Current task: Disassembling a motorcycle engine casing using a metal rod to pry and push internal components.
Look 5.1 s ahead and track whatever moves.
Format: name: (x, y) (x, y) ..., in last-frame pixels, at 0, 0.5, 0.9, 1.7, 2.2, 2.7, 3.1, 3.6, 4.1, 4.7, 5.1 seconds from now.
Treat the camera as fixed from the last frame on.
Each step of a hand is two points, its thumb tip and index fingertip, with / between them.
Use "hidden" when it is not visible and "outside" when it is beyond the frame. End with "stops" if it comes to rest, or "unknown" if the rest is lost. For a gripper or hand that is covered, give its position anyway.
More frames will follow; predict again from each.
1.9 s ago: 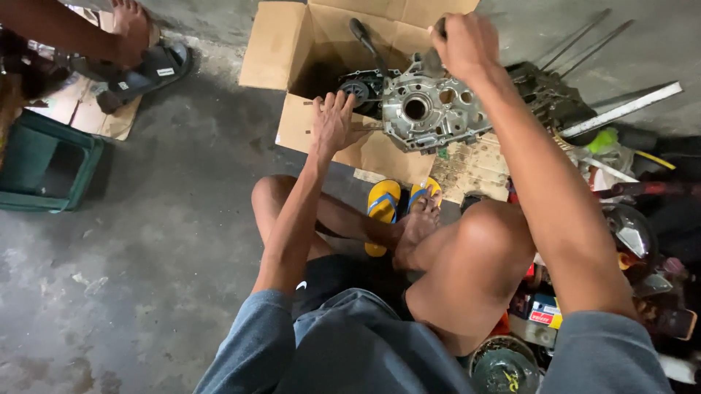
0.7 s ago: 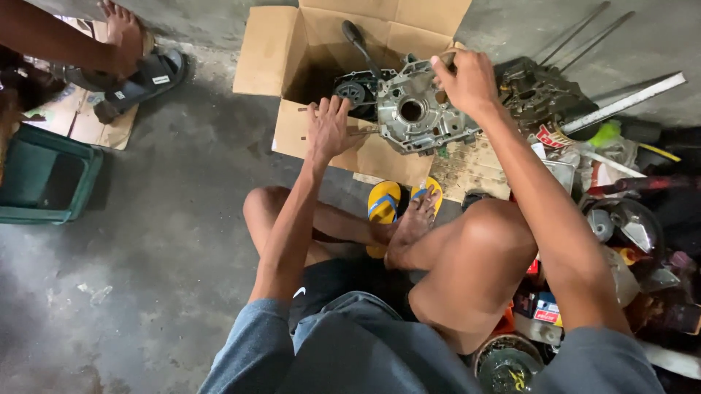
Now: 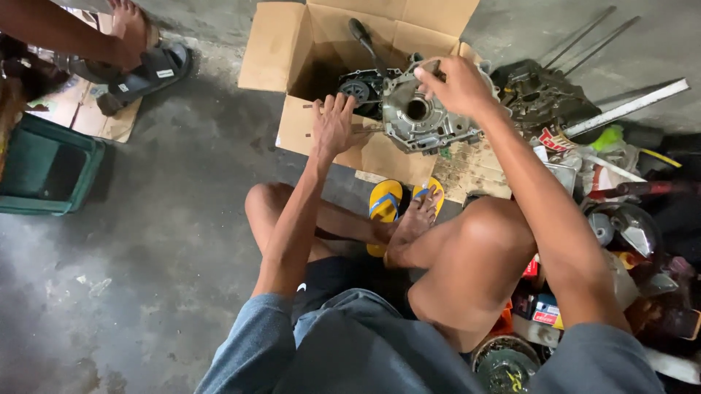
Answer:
small paintbrush: (428, 77) (425, 87) (426, 93) (447, 84) (452, 89) (472, 86) (451, 94) (486, 76) (500, 73) (484, 77) (497, 77)
right hand: (420, 73)/(420, 75) (417, 89)/(420, 95) (425, 87)/(436, 100) (445, 76)/(451, 94) (444, 80)/(460, 94) (470, 80)/(480, 96) (447, 83)/(455, 99) (475, 72)/(486, 75) (502, 68)/(510, 70) (482, 71)/(481, 82) (503, 63)/(503, 75)

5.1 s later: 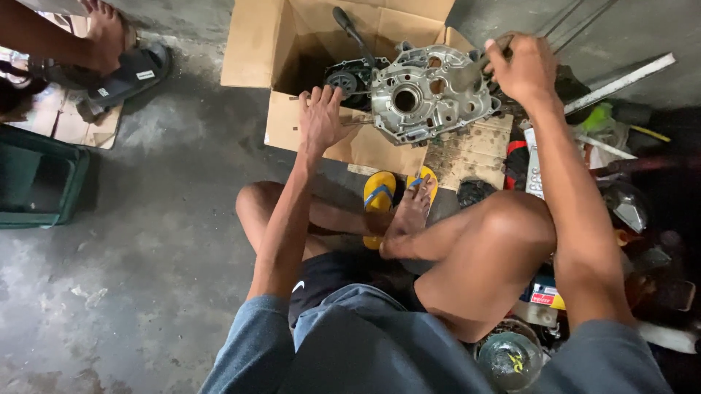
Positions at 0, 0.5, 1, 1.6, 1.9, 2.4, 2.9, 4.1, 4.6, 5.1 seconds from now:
small paintbrush: (485, 59) (477, 65) (502, 61) (497, 69) (507, 66) (502, 69) (499, 62) (496, 58) (505, 43) (498, 67)
right hand: (491, 44)/(491, 56) (479, 51)/(483, 66) (503, 57)/(516, 57) (495, 68)/(496, 80) (506, 58)/(513, 72) (504, 56)/(509, 69) (494, 58)/(504, 65) (496, 53)/(499, 61) (506, 41)/(506, 32) (504, 80)/(497, 64)

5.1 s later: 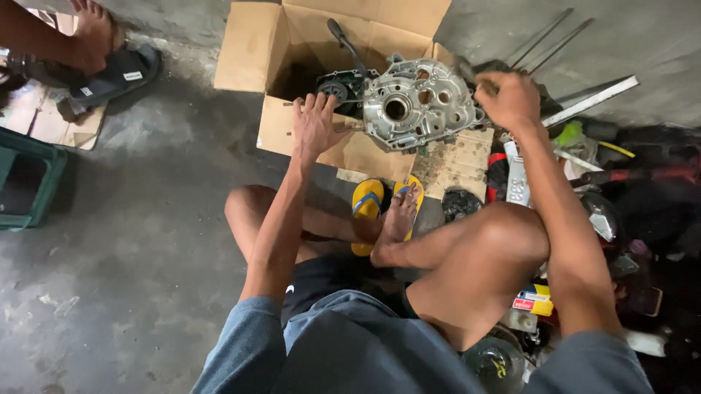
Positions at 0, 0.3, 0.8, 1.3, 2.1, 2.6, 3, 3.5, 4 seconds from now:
small paintbrush: (480, 81) (474, 94) (492, 98) (490, 15) (478, 38) (479, 36) (484, 47) (482, 55) (484, 58)
right hand: (486, 93)/(479, 78) (474, 117)/(473, 101) (495, 93)/(508, 85) outside/(501, 3) (486, 26)/(486, 33) (490, 22)/(485, 36) (494, 38)/(491, 46) (495, 45)/(500, 62) (488, 52)/(499, 69)

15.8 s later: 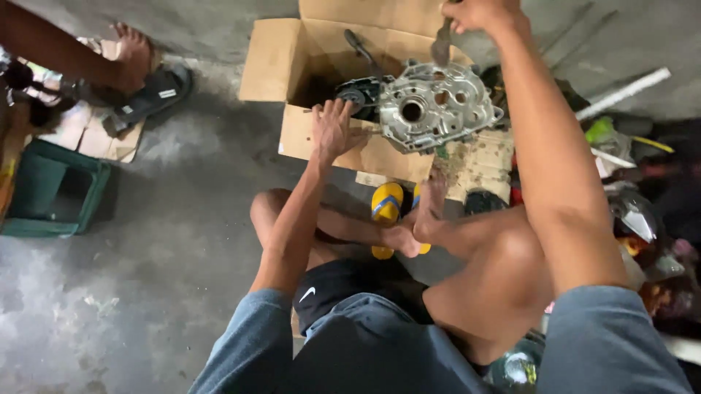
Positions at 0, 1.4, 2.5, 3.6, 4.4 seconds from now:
small paintbrush: (445, 33) (530, 79) (501, 107) (527, 88) (424, 110)
right hand: (445, 14)/(450, 27) (536, 68)/(541, 76) (507, 98)/(509, 99) (531, 76)/(539, 80) (419, 108)/(419, 105)

